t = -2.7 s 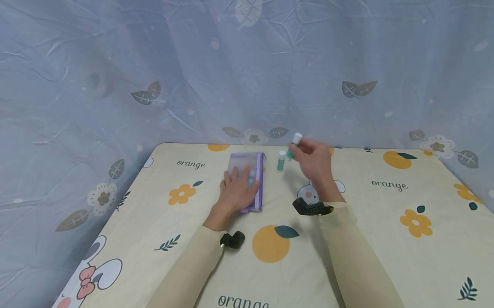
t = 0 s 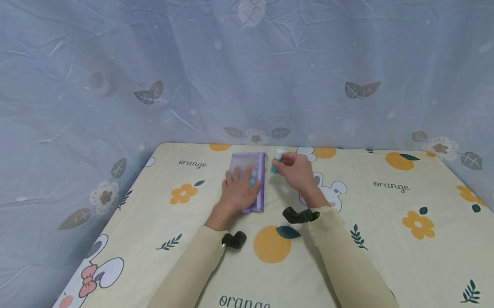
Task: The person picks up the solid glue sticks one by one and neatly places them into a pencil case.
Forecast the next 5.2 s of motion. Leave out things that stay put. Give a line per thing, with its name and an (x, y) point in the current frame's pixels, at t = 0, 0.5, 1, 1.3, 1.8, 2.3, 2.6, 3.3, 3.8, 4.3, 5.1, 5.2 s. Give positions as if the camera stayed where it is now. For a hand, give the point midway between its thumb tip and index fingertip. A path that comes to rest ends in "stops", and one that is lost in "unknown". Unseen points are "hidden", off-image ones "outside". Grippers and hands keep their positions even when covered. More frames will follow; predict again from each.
green glue stick with white cap: (276, 162) (275, 166) (273, 169) (272, 172) (270, 174) (268, 175) (265, 174) (262, 176) hidden hidden hidden hidden
right hand: (273, 159) (271, 164) (270, 168) (269, 170) (268, 171) (266, 170) (265, 171) (261, 177) (261, 178) (260, 173) stops

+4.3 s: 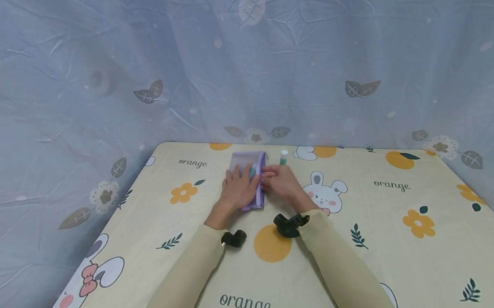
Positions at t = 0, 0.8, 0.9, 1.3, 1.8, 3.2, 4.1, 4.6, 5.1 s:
right hand: (260, 173) (261, 173) (262, 173) (264, 165) (265, 158) (277, 145) (288, 140) (292, 141) (289, 146)

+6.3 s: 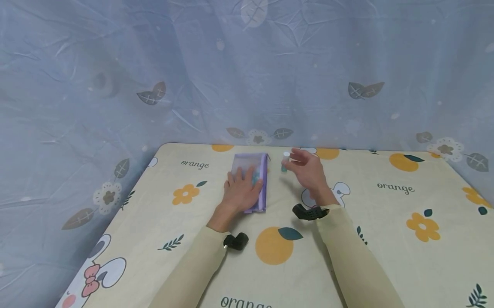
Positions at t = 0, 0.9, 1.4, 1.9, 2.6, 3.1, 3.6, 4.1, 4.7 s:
green glue stick with white cap: (285, 162) (285, 162) (284, 162) (284, 163) (282, 165) (274, 171) (270, 173) (265, 177) hidden
right hand: (287, 155) (284, 158) (282, 160) (283, 161) (281, 161) (273, 167) (268, 171) (265, 173) (263, 174)

